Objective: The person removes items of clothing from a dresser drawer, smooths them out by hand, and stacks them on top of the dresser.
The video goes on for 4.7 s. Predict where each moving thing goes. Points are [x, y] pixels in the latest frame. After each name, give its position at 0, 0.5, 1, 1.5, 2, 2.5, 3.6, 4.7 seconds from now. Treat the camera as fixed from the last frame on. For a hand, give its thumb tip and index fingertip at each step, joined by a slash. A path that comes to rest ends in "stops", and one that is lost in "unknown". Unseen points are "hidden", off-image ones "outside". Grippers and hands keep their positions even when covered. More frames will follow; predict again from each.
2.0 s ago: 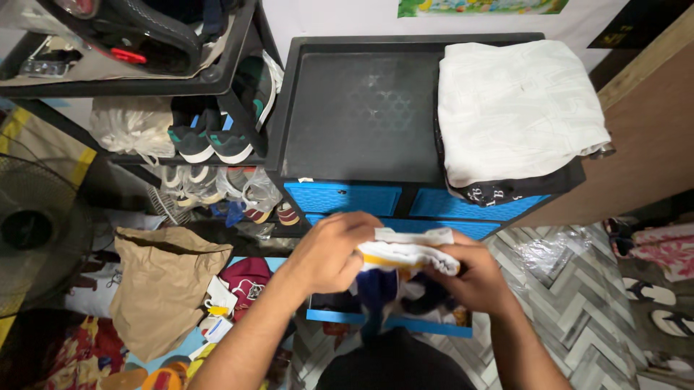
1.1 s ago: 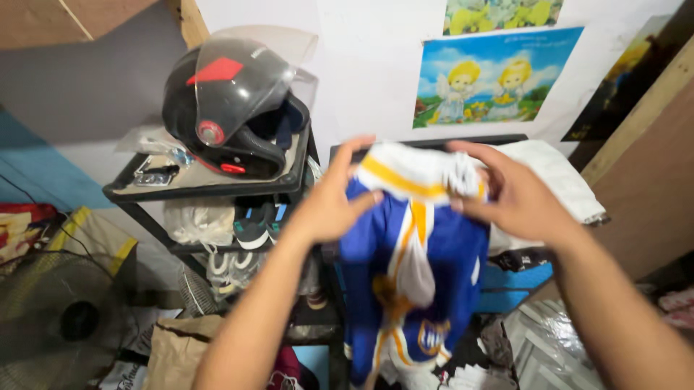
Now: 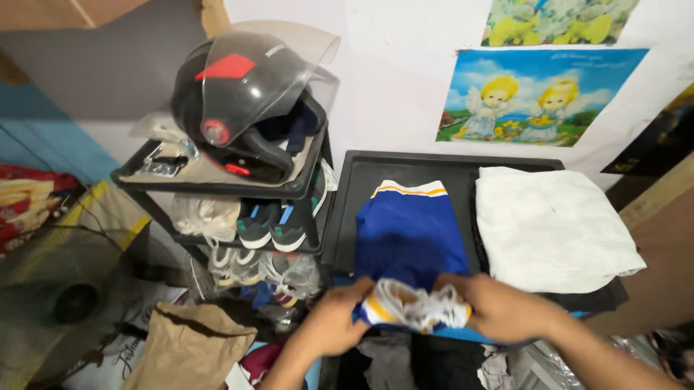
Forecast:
blue basketball shorts with yellow and white trim: [412, 249] [407, 219] [404, 212] [475, 178] [575, 232] [581, 230] [553, 221] [556, 227]
left hand: [371, 309]/[372, 284] [378, 204]/[360, 188] [391, 205]/[358, 201] [453, 150]/[452, 133] [563, 194]/[564, 175] [561, 191]/[562, 174] [554, 221]/[547, 225] [534, 231]/[528, 181]
right hand: [448, 314]/[433, 294] [431, 191]/[436, 173] [405, 204]/[445, 183] [493, 191]/[561, 163] [564, 251]/[594, 235] [573, 257]/[602, 236] [574, 214]/[571, 209] [573, 213]/[582, 190]

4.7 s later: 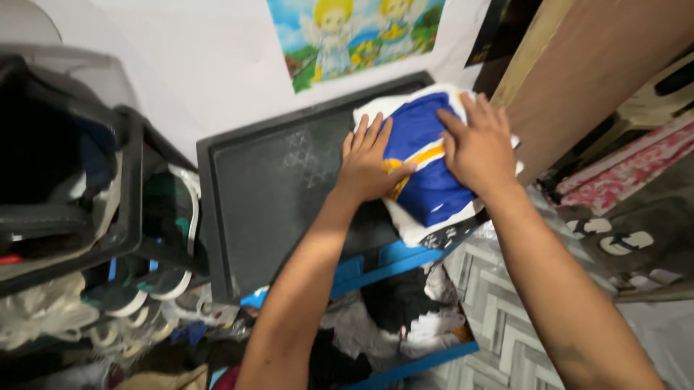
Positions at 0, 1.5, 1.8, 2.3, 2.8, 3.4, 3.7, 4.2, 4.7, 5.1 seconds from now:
white shorts with orange side panel: [432, 330] [416, 322] [406, 303] [379, 306] [348, 337] [362, 363] [349, 353] [340, 335] [348, 319] [351, 333]
left hand: [413, 169]/[388, 118] [407, 334]/[400, 315] [409, 310]/[401, 289] [372, 329]/[360, 284] [343, 373]/[324, 344] [340, 359]/[327, 330] [298, 349]/[296, 332] [243, 357]/[239, 331] [259, 314]/[270, 324] [342, 368]/[333, 338]
right hand: [438, 137]/[438, 110] [425, 317]/[422, 300] [410, 309]/[405, 289] [393, 307]/[388, 287] [368, 336]/[363, 316] [359, 334]/[355, 309] [381, 286]/[385, 265] [426, 284]/[421, 261] [412, 272]/[401, 258] [371, 351]/[371, 335]

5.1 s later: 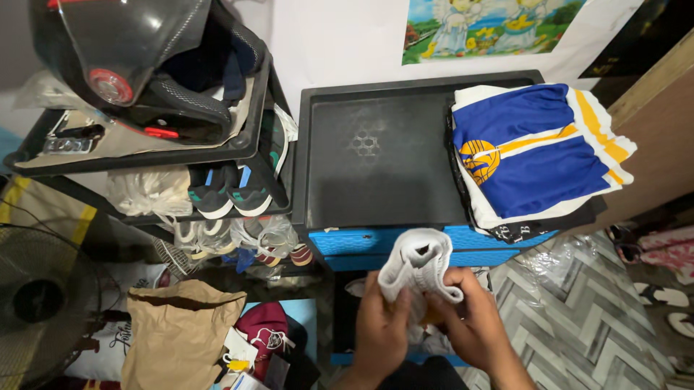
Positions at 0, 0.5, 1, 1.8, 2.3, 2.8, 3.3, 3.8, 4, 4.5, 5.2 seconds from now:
white shorts with orange side panel: [420, 276] [437, 286] [422, 271] [386, 107] [375, 101] [369, 182] [370, 167] [368, 167] [371, 168] [434, 119] [583, 149]
left hand: [412, 295]/[407, 272] [409, 306]/[410, 270] [406, 272]/[390, 241] outside [351, 132]/[335, 90] [365, 236]/[347, 202] [340, 135]/[327, 122] [349, 145]/[317, 130] [345, 154]/[329, 146] [412, 86]/[411, 60] [571, 98]/[587, 74]
right hand: [433, 298]/[437, 284] [453, 293]/[456, 267] [488, 253]/[477, 223] outside [460, 109]/[448, 87] [440, 224]/[420, 213] [396, 122]/[400, 108] [385, 139]/[418, 122] [387, 147]/[409, 143] [461, 102]/[460, 90] [627, 155]/[625, 157]

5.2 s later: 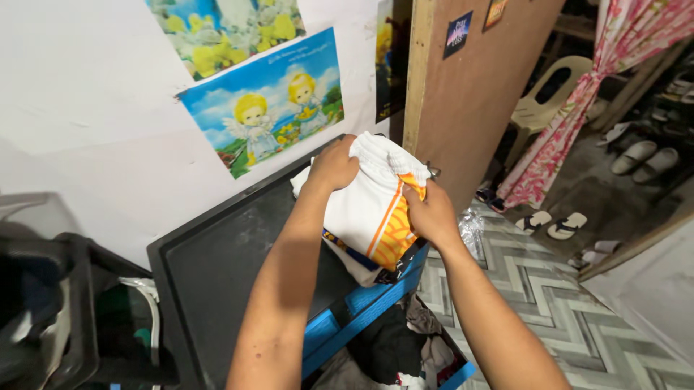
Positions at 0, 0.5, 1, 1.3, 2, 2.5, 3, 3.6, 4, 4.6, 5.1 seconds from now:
white shorts with orange side panel: [374, 200] [362, 201] [308, 271] stops
black pants: [388, 347] [388, 347] [388, 347] [388, 347] [386, 351] [382, 363] [343, 388] outside outside outside outside
left hand: [353, 158]/[352, 135] [337, 166]/[328, 134] [311, 289]/[297, 264] [358, 357]/[354, 350] [406, 362]/[379, 340] [405, 382]/[368, 367] outside/[324, 388] outside outside outside outside
right hand: [407, 186]/[410, 183] [390, 189]/[416, 169] [326, 322]/[325, 306] [369, 362]/[363, 350] [398, 351]/[398, 331] [384, 366]/[384, 350] outside outside outside/[285, 348] outside [289, 375]/[284, 338]

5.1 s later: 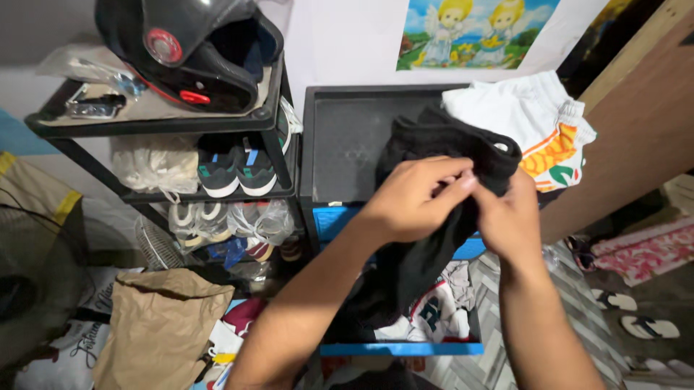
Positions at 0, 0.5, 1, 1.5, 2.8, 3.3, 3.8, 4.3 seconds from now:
black pants: [434, 217] [452, 245] [481, 204] [495, 159] [650, 221] [597, 279] [542, 326] [530, 338]
left hand: [470, 182]/[474, 169] [446, 214]/[454, 179] [465, 144]/[455, 94] [490, 17]/outside [526, 236]/[534, 232] [579, 324]/[605, 333] [546, 251]/[563, 253] [546, 313]/[561, 313]
right hand: [465, 175]/[469, 156] [511, 192]/[493, 175] [533, 156]/[538, 135] [598, 29]/[601, 0] outside outside [548, 311]/[534, 301] [523, 329]/[502, 317]

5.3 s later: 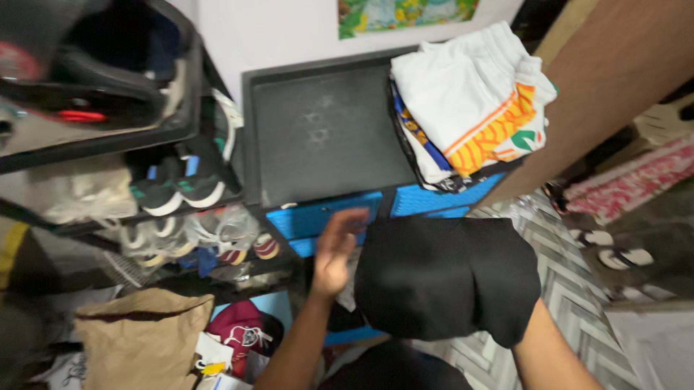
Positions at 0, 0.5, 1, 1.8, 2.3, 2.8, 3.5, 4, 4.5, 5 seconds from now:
black pants: [447, 276] [409, 285] [424, 288] [465, 72] [481, 103] [442, 110] [442, 110] [442, 110] hidden hidden
light grey garment: [349, 290] [349, 290] [349, 290] [349, 290] [349, 290] [349, 290] [349, 290] [349, 290] [342, 266] [337, 265]
left hand: [350, 229]/[357, 217] [368, 269]/[391, 256] [372, 300]/[398, 295] [467, 9]/[468, 4] [511, 9]/outside [510, 91]/[496, 30] [444, 131]/[425, 82] [363, 291]/[357, 285] [381, 287]/[363, 278] [358, 270]/[353, 267]
right hand: [475, 258]/[462, 251] [433, 239]/[419, 236] [518, 238]/[493, 232] [581, 80]/[632, 40] [622, 50]/[675, 8] [504, 64]/[506, 42] [465, 98]/[474, 67] [374, 281]/[369, 275] [386, 282]/[387, 265] [384, 287]/[383, 272]

